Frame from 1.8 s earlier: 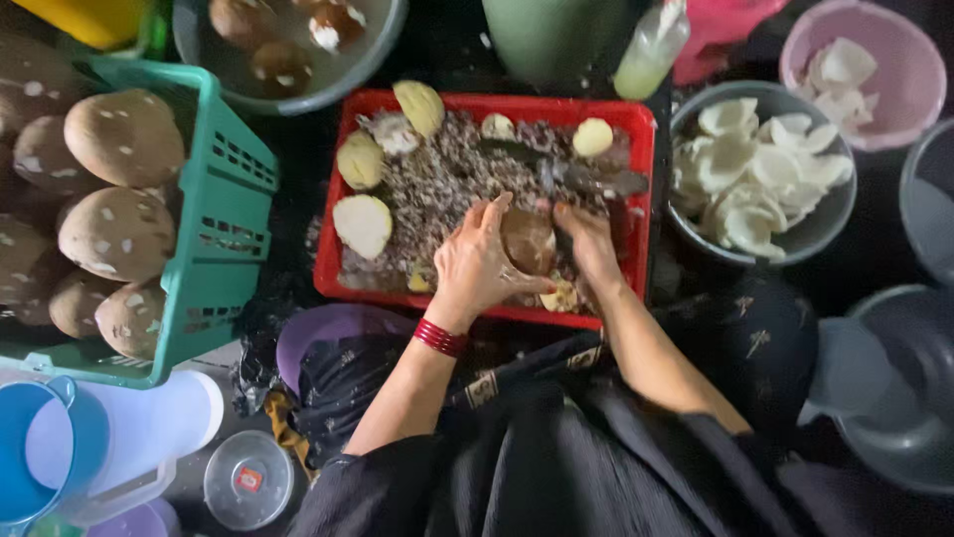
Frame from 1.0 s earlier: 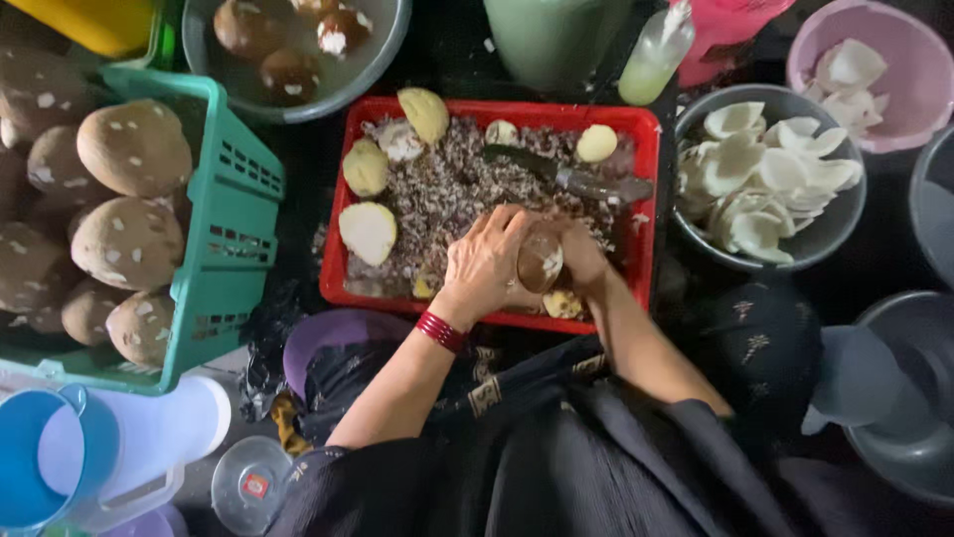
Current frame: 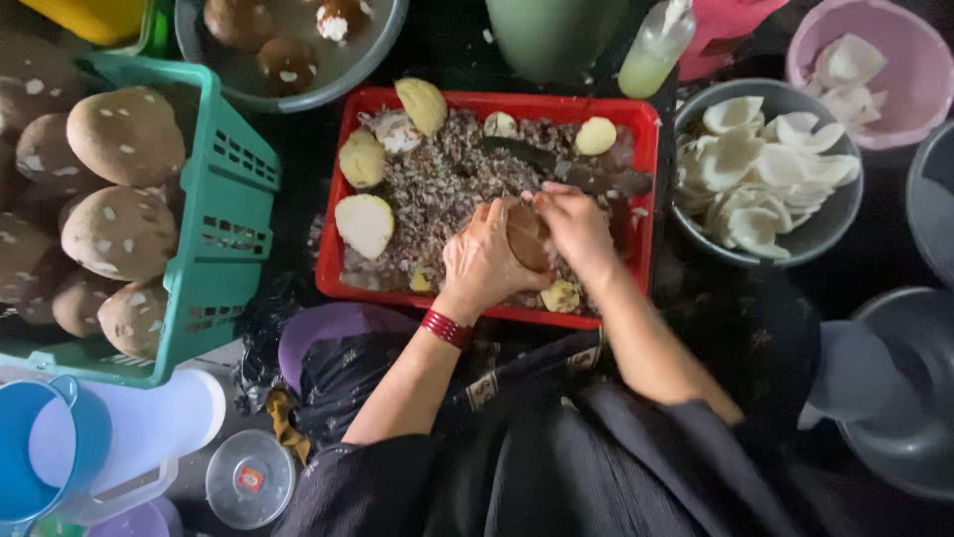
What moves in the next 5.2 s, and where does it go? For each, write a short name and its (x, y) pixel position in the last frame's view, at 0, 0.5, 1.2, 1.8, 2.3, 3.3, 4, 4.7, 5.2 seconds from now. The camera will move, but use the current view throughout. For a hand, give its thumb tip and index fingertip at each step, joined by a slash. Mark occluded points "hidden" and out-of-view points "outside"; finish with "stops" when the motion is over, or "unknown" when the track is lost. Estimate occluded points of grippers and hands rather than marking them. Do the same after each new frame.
small metal peeler knife: (532, 198) (559, 184) hidden hidden (561, 188) (555, 181) (535, 187) (555, 183) hidden
left hand: (546, 277)/(516, 205) (539, 285)/(532, 206) (551, 276)/(526, 209) (552, 288)/(528, 212) (548, 280)/(539, 205) (540, 294)/(527, 214) (545, 287)/(526, 209) (546, 284)/(522, 200) (544, 285)/(521, 211)
right hand: (530, 203)/(525, 199) (563, 204)/(543, 206) (542, 202)/(525, 208) (546, 204)/(541, 206) (569, 199)/(557, 198) (556, 212)/(545, 217) (547, 213)/(532, 215) (561, 221)/(550, 220) (540, 238)/(539, 225)

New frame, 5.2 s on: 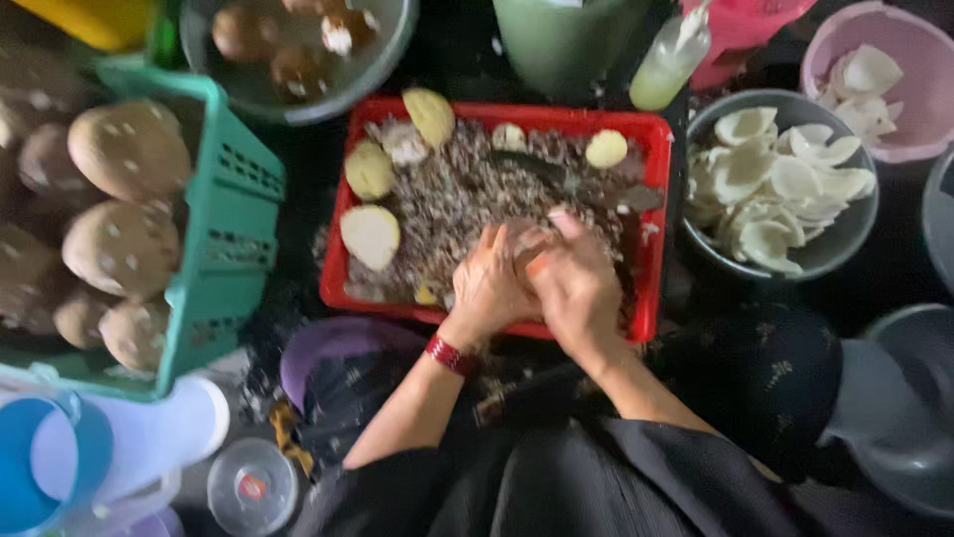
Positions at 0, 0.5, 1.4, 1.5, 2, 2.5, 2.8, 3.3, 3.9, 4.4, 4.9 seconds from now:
small metal peeler knife: hidden hidden (571, 185) (513, 229) (539, 212) (562, 197) (567, 185) hidden hidden (493, 244) (570, 184)
left hand: (549, 297)/(528, 221) (549, 281)/(541, 217) (553, 286)/(510, 209) (554, 281)/(517, 211) (549, 288)/(521, 212) (531, 271)/(549, 233) (551, 287)/(498, 215) (552, 279)/(523, 213) (548, 280)/(513, 204) (551, 270)/(519, 213) (550, 292)/(511, 202)
right hand: (547, 250)/(546, 236) (534, 247)/(542, 246) (573, 209)/(560, 206) (537, 235)/(544, 234) (545, 215)/(532, 212) (566, 216)/(555, 216) (570, 209)/(553, 208) (531, 233)/(536, 215) (546, 229)/(539, 225) (540, 243)/(532, 227) (562, 220)/(546, 215)

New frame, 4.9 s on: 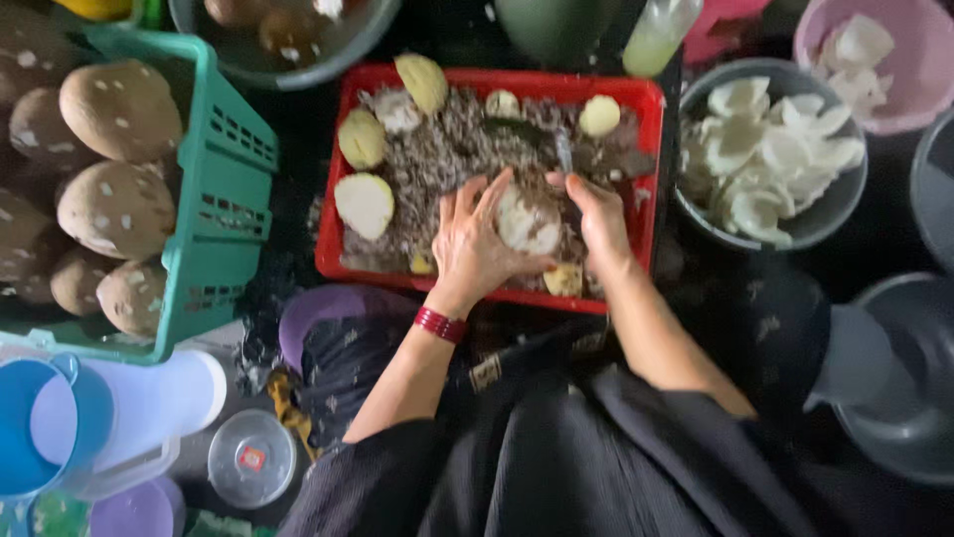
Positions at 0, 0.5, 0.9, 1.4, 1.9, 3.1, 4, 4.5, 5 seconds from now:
small metal peeler knife: (565, 158) (537, 157) (540, 166) (542, 176) hidden (495, 226) (529, 179) (544, 157) (548, 180)
left hand: (546, 265)/(506, 175) (544, 267)/(511, 193) (546, 275)/(521, 198) (542, 274)/(533, 189) (546, 259)/(523, 189) (538, 253)/(527, 188) (544, 260)/(517, 190) (564, 266)/(503, 185) (554, 277)/(521, 203)
right hand: (558, 194)/(542, 190) (531, 182)/(518, 178) (542, 179)/(529, 185) (560, 172)/(545, 181) (537, 194)/(528, 200) (521, 228)/(519, 220) (554, 208)/(549, 198) (557, 172)/(542, 172) (548, 192)/(537, 193)

